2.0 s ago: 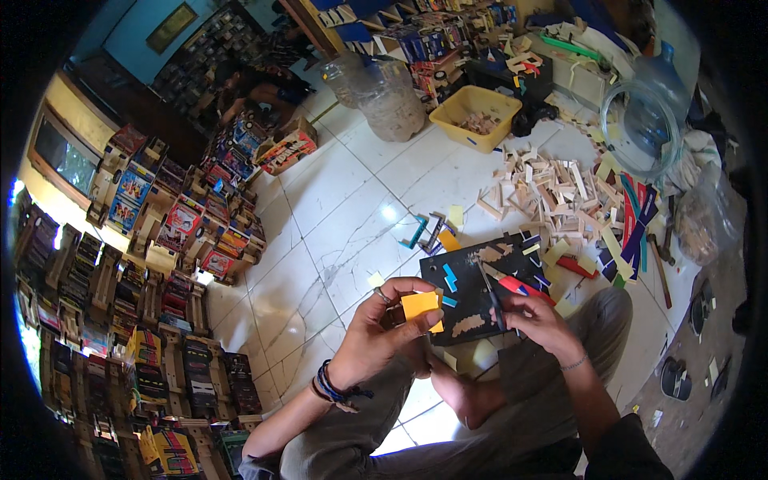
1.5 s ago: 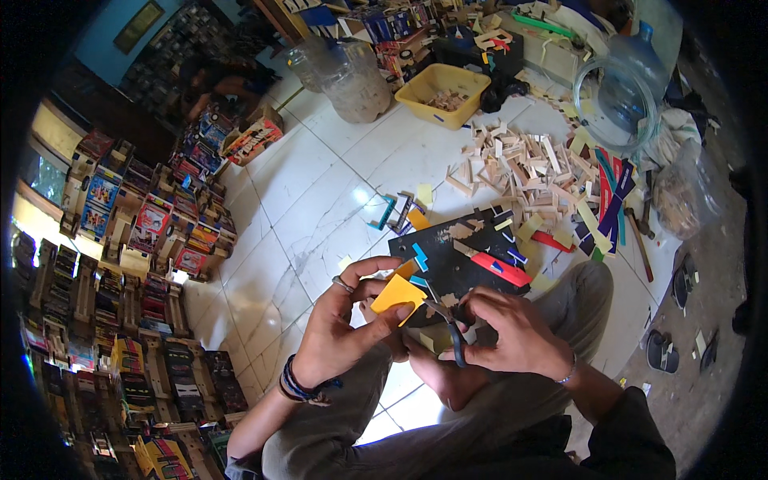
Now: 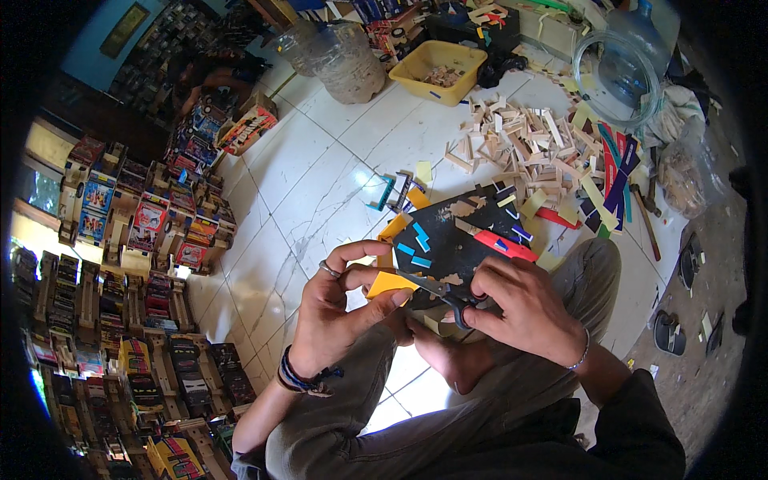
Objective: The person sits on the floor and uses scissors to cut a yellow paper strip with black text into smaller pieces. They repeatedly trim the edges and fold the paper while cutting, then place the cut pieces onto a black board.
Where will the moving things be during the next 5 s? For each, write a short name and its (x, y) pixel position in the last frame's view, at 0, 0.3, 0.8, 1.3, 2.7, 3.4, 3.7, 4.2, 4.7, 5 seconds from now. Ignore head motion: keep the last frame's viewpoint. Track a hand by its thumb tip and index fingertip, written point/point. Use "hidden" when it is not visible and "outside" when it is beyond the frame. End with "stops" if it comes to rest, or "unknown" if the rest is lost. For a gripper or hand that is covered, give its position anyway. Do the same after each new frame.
yellow folded strip with black text: (390, 281) (394, 281) (388, 285) (384, 283) (385, 275) (385, 276) (390, 274) (400, 282) (400, 276) (407, 278)
scissors with black and pink handles: (444, 293) (456, 282) (443, 293) (442, 287) (440, 283) (444, 277) (467, 256) (451, 267) (455, 264) (458, 263)
left hand: (401, 302)/(382, 247) (401, 303)/(385, 246) (397, 301)/(378, 249) (394, 297)/(375, 246) (396, 289)/(380, 246) (396, 288)/(381, 246) (398, 286)/(387, 247) (392, 282)/(389, 266) (359, 257)/(363, 245) (363, 260)/(362, 221)
right hand: (465, 315)/(483, 293) (464, 315)/(478, 284) (462, 321)/(484, 287) (464, 312)/(485, 280) (466, 307)/(487, 277) (471, 298)/(490, 277) (478, 275)/(497, 255) (471, 264)/(465, 253) (441, 275)/(442, 252) (418, 300)/(413, 262)

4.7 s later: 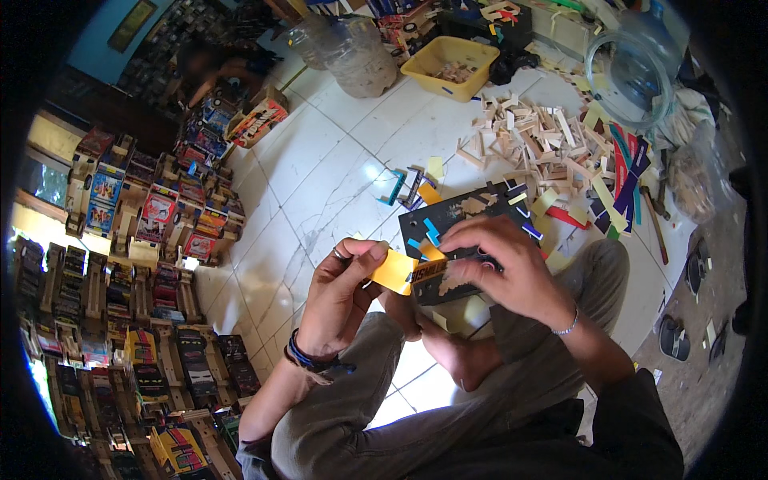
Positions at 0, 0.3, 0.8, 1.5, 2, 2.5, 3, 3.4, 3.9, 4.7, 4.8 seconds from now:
yellow folded strip with black text: (410, 271) (418, 274) (431, 284) (446, 308) (444, 315) (444, 326) (458, 312) (456, 340) (448, 344) (448, 334) (450, 331)
left hand: (370, 251)/(374, 240) (374, 254)/(374, 216) (402, 281)/(415, 264) (419, 295)/(424, 274) (418, 293)/(415, 276) (420, 302)/(414, 284) (410, 303)/(412, 270) (402, 312)/(413, 297) (399, 317)/(411, 300) (396, 320)/(425, 303) (396, 319)/(426, 300)
right hand: (452, 272)/(453, 249) (428, 296)/(424, 258) (440, 306)/(430, 272) (448, 316)/(425, 300) (447, 314)/(422, 300) (443, 317)/(418, 303) (461, 293)/(428, 287) (453, 309)/(422, 301) (442, 307)/(409, 310) (437, 297)/(422, 315) (434, 298)/(419, 311)

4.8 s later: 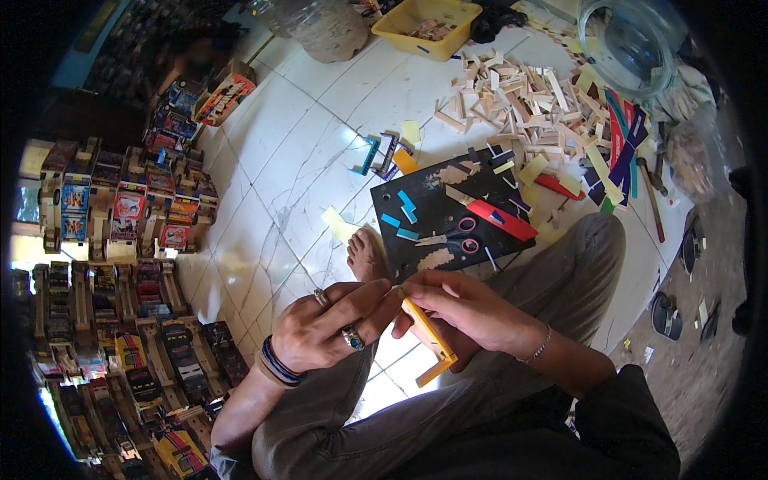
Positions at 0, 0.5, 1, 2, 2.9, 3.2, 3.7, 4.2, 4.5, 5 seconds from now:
yellow folded strip with black text: (427, 329) (408, 320) (400, 323) (385, 318) (390, 323) (384, 322) (378, 316) (368, 310) (363, 296) (365, 293)
scissors with black and pink handles: (454, 238) (454, 238) (452, 236) (436, 341) (431, 346) (435, 347) stops
left hand: (366, 316)/(397, 297) (367, 315)/(381, 302) (349, 318)/(354, 314) (341, 305)/(344, 299) (352, 322)/(357, 308) (351, 320)/(358, 303) (352, 313)/(358, 301) (350, 322)/(357, 299) (350, 315)/(358, 299) (352, 314)/(360, 306)
right hand: (408, 292)/(392, 304) (451, 241)/(453, 228) (475, 243)/(477, 229) (457, 395)/(448, 382) (450, 386)/(443, 387) (453, 387)/(460, 389) (453, 390)/(449, 384) (450, 392)/(457, 387) (453, 388)/(459, 388) (455, 384)/(473, 388)

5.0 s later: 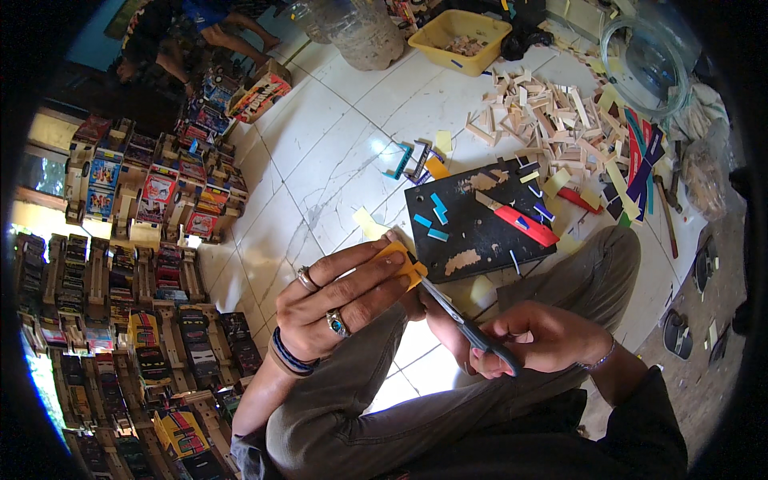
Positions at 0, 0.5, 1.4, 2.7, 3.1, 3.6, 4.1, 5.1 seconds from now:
yellow folded strip with black text: (407, 271) (408, 271) (405, 269) (432, 293) (456, 303) (472, 297) (472, 288) (473, 301)
scissors with black and pink handles: (467, 326) (468, 327) (479, 327) (473, 247) stops
left hand: (392, 291)/(402, 281) (394, 293)/(403, 283) (393, 304)/(395, 297) (381, 266)/(382, 243) (393, 293)/(399, 265) (406, 306)/(407, 268) (401, 262)/(411, 244) (413, 279)/(421, 257)
right hand: (482, 365)/(496, 375) (486, 365)/(490, 371) (508, 370)/(509, 374) (438, 255)/(399, 283) (446, 276)/(418, 297) (465, 266)/(440, 285) (467, 250)/(451, 283) (469, 269)/(449, 288)

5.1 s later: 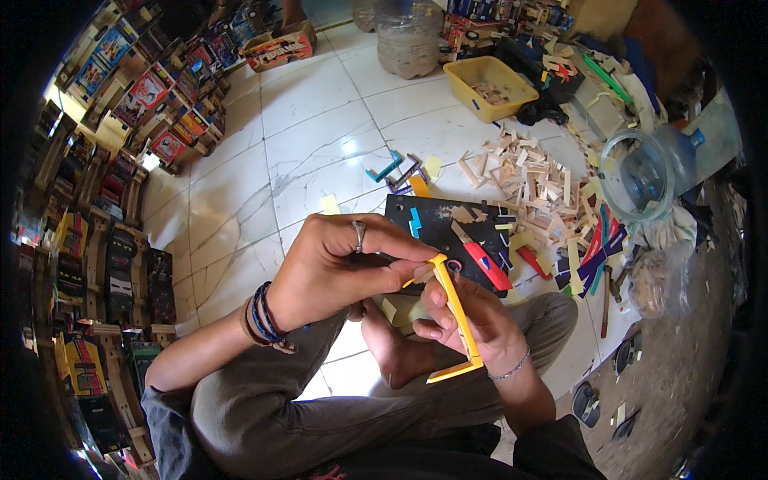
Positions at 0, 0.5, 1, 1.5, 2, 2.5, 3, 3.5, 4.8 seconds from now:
yellow folded strip with black text: (457, 310) (465, 306) (461, 279) (454, 278) (444, 271) (384, 277) (362, 267) (361, 263) (381, 253)
left hand: (407, 274)/(424, 256) (409, 271)/(424, 251) (405, 254)/(413, 247) (401, 264)/(409, 250) (397, 259)/(407, 243) (391, 244)/(387, 236) (379, 247)/(370, 235) (377, 246)/(370, 233) (393, 242)/(393, 232)
right hand: (460, 281)/(436, 293) (466, 267)/(440, 288) (463, 274)/(435, 254) (457, 265)/(431, 254) (458, 255)/(424, 244) (401, 274)/(416, 254) (395, 259)/(398, 253) (397, 259)/(394, 251) (457, 262)/(462, 255)

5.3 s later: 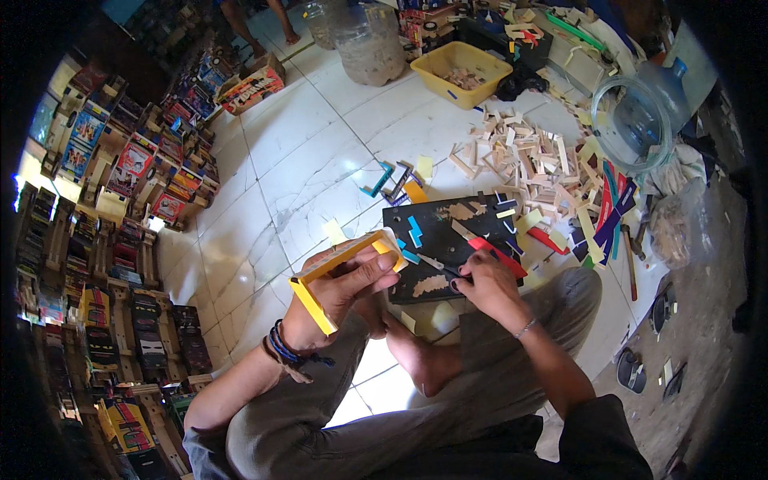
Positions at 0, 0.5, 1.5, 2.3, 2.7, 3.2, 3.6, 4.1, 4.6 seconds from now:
yellow folded strip with black text: (341, 258) (350, 261) (348, 280) (343, 261) (327, 250) (415, 307) (439, 320) (457, 329) (460, 343)
scissors with black and pink handles: (449, 272) (440, 300) (434, 283) (465, 266) (456, 269) stops
left hand: (381, 261)/(384, 246) (383, 259)/(384, 243) (371, 270)/(371, 241) (374, 259)/(372, 237) (378, 256)/(378, 243) (385, 278)/(381, 242) (394, 286)/(401, 259) (397, 301)/(420, 269) (392, 322)/(431, 278)
right hand: (458, 280)/(465, 272) (451, 326)/(450, 311) (441, 311)/(466, 286) (464, 287)/(483, 267) (467, 280)/(475, 266) (448, 265)/(449, 265) (451, 284)/(418, 301) (454, 293)/(436, 325) (457, 300)/(428, 331)

